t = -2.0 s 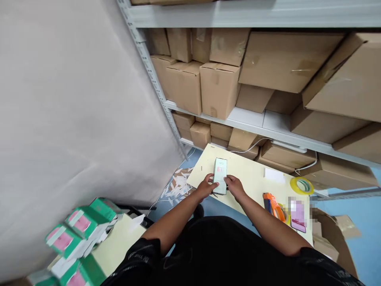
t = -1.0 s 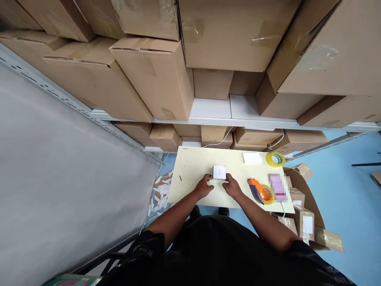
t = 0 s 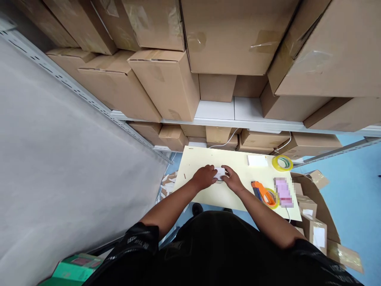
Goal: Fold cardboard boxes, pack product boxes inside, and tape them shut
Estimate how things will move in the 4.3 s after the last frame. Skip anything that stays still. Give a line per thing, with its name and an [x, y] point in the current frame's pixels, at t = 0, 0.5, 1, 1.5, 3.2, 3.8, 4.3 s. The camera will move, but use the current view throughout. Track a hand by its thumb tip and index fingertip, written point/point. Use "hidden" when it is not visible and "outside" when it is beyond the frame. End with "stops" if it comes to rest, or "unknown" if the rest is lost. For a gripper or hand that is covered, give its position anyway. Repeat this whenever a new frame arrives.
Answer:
green and white product box: [219, 174] [222, 175] [220, 173] [220, 175] [227, 163] [216, 175] [216, 175]
white tumbler with lid: hidden hidden hidden [219, 174] [219, 176] [231, 171] [229, 171]
left hand: [216, 181]/[216, 176] [219, 183]/[220, 178] [215, 167]/[216, 165] [216, 175]/[219, 169] [217, 164]/[214, 150] [224, 161]/[218, 150] [230, 169]/[228, 166]
right hand: [222, 176]/[221, 167] [221, 183]/[222, 166] [219, 179]/[222, 167] [224, 178]/[224, 168] [226, 181]/[228, 166] [235, 178]/[229, 170] [243, 179]/[236, 173]

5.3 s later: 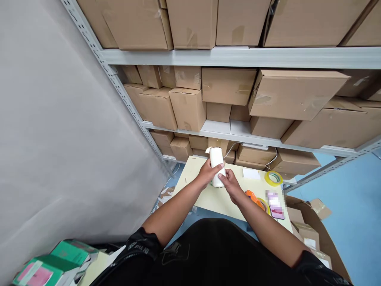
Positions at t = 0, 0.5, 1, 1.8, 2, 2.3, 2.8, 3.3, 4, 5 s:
green and white product box: [213, 182] [213, 182] [213, 182] [213, 182] [213, 182] [213, 182] [213, 182] [218, 178] [217, 179] [220, 178]
white tumbler with lid: [217, 167] [210, 166] [212, 164] [213, 167] [213, 167] [215, 166] [219, 169] [234, 165] [222, 167] [220, 172]
left hand: [224, 164]/[218, 162] [216, 165]/[212, 160] [215, 161]/[213, 158] [213, 161]/[214, 158] [216, 161]/[216, 157] [217, 174]/[218, 160] [217, 161]/[217, 157] [213, 174]/[214, 168] [213, 174]/[213, 168] [213, 176]/[219, 167]
right hand: [219, 173]/[222, 174] [209, 173]/[213, 170] [211, 171]/[215, 171] [217, 171]/[214, 171] [213, 173]/[216, 168] [212, 177]/[219, 166] [216, 170]/[220, 167] [231, 165]/[235, 163] [218, 172]/[223, 166] [218, 176]/[221, 168]

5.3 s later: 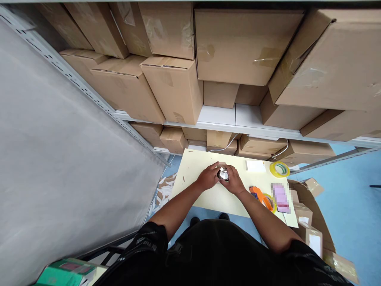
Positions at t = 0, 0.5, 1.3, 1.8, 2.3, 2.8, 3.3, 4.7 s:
green and white product box: [222, 176] [222, 174] [222, 174] [222, 175] [223, 175] [221, 176] [215, 170] [189, 152]
left hand: [216, 178]/[222, 169] [217, 176]/[219, 168] [217, 172]/[218, 161] [218, 179]/[222, 175] [219, 182]/[224, 179] [216, 188]/[213, 176] [215, 183]/[213, 172] [181, 191]/[179, 188]
right hand: [221, 179]/[223, 166] [220, 179]/[223, 164] [226, 180]/[224, 174] [226, 181]/[227, 174] [228, 182]/[225, 178] [229, 189]/[229, 180] [220, 186]/[219, 174] [208, 181]/[209, 179]

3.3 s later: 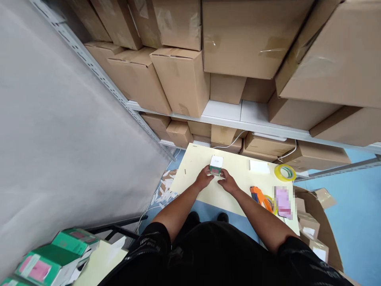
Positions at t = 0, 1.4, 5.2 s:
green and white product box: [215, 165] [193, 145] [193, 145]
left hand: [213, 177]/[213, 167] [180, 181]/[179, 178] unknown
right hand: [219, 181]/[219, 170] [207, 175]/[208, 173] outside

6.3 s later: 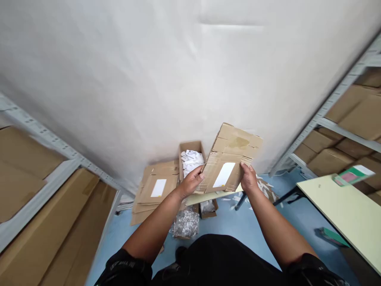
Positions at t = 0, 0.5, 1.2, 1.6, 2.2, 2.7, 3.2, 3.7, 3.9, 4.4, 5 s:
brown cardboard shipping box with white label: [229, 161] [304, 175] [355, 184] outside outside outside outside outside outside outside outside
left hand: [205, 174]/[210, 169] [301, 172]/[300, 178] [356, 177]/[346, 183] [370, 184]/[376, 187] [376, 192]/[380, 197] [380, 182]/outside [370, 192]/[376, 187] [370, 199]/[376, 196] [371, 197]/[375, 195] [371, 193]/outside [374, 197]/outside
right hand: [241, 162]/[241, 160] [317, 188]/[319, 182] [354, 189]/[373, 192] outside outside outside outside outside outside outside outside

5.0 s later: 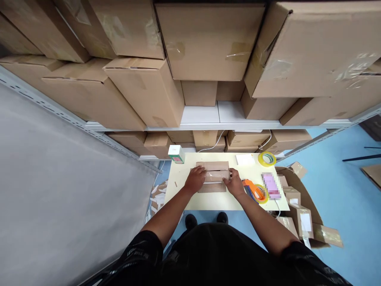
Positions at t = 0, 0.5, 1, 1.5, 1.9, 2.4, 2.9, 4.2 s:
brown cardboard shipping box with white label: [213, 176] [213, 176] [215, 176] [214, 176] [207, 178] [207, 181] [207, 182] [213, 182]
orange and blue tape dispenser: [255, 191] [254, 190] [253, 189] [247, 176] [225, 168] [218, 169] [217, 170] [219, 172]
left hand: [203, 176]/[208, 172] [203, 177]/[208, 172] [203, 176]/[207, 172] [204, 176]/[207, 171] [205, 175]/[209, 171] [203, 162]/[205, 167] [203, 168]/[204, 169] [197, 176]/[197, 167]
right hand: [225, 178]/[228, 170] [247, 195]/[250, 193] [252, 197]/[252, 190] [254, 181]/[251, 173] [225, 162]/[224, 161] [215, 168]/[216, 165] stops

